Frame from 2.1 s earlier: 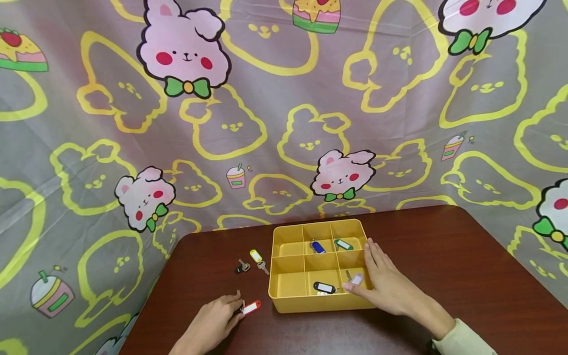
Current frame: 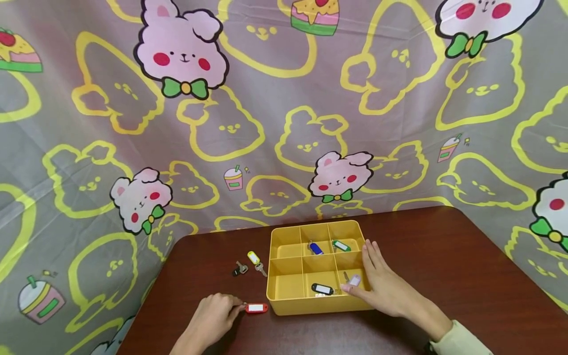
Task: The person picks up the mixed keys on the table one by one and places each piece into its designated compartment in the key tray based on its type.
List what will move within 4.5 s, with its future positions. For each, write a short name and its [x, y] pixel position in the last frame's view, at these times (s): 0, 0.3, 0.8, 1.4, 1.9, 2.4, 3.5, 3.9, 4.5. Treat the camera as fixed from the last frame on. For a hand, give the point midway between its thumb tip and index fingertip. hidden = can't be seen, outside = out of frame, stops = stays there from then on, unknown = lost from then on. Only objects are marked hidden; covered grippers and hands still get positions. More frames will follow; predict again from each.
key with red tag: [254, 308] [251, 307] [253, 304] [257, 300] [259, 297] [259, 293] [256, 276] [259, 270] [260, 266]
left hand: [242, 310] [241, 307] [244, 302] [248, 294] [252, 292] [254, 288] [253, 272] [255, 267] [256, 258]

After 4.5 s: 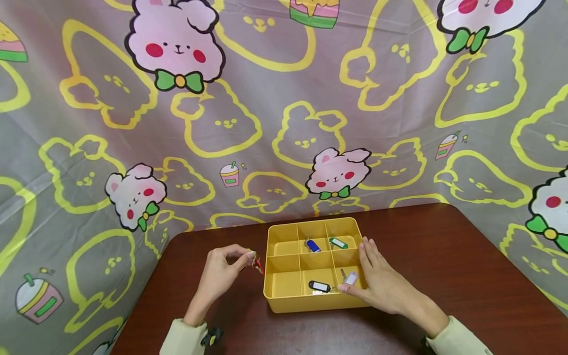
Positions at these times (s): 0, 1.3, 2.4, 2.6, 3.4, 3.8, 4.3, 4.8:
key with red tag: [257, 264] [265, 251] [275, 237] [276, 237] [281, 233] [283, 232] [287, 233] [291, 233]
left hand: [253, 257] [261, 242] [272, 228] [274, 225] [279, 223] [281, 222] [284, 221] [288, 222]

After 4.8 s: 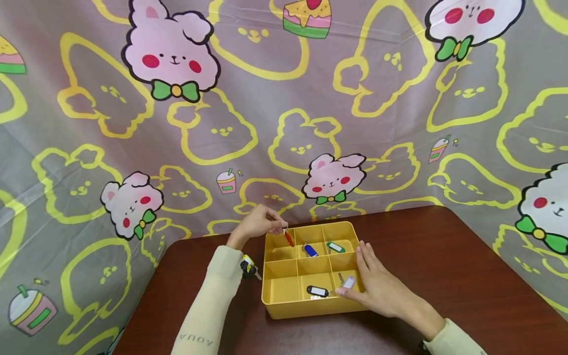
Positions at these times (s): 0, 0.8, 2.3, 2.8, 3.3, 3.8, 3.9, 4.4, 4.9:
key with red tag: [288, 238] [292, 240] [283, 253] stops
left hand: [285, 227] [288, 229] [286, 230] [289, 229] [280, 228] [272, 235] [271, 236] [267, 239] [262, 246]

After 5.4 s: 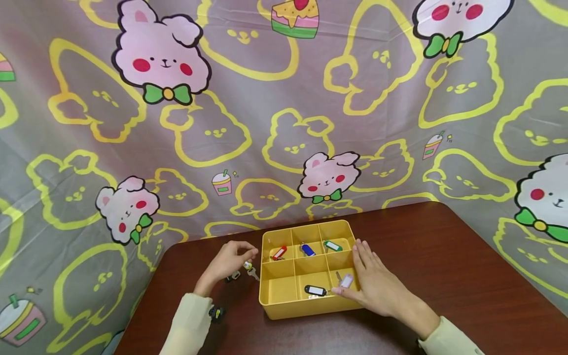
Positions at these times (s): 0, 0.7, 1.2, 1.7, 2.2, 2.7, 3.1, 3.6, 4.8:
left hand: [257, 253] [250, 263] [241, 268] [239, 269] [239, 273] [239, 274] [238, 274] [238, 277] [235, 277]

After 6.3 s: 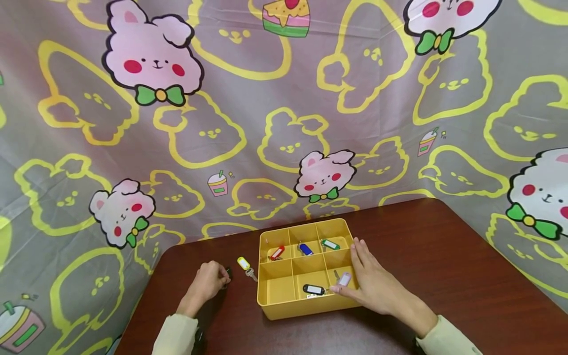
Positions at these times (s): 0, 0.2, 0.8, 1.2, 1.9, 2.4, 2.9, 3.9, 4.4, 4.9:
key with black tag: [227, 273] [227, 274] [227, 274] [226, 273] [225, 272] [228, 271] [232, 267] [240, 262] [244, 259] [249, 256]
left hand: [227, 282] [226, 282] [224, 284] [225, 282] [222, 271] [223, 266] [227, 264] [235, 257] [239, 255] [245, 252]

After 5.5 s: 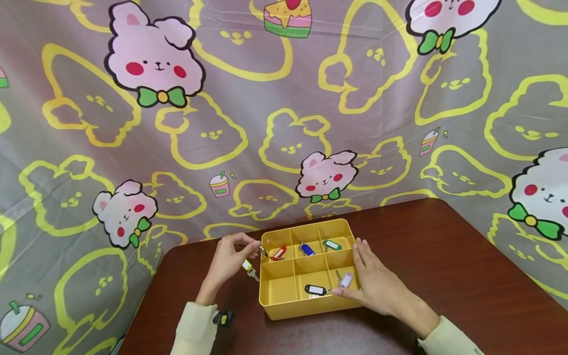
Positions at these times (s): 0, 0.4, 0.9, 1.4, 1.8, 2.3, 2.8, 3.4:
key with black tag: [264, 250] [269, 250] [279, 249] [286, 248] [291, 250] [303, 252] [310, 252] [315, 257]
left hand: [259, 246] [265, 245] [275, 244] [283, 242] [288, 244] [299, 248] [307, 247] [313, 253]

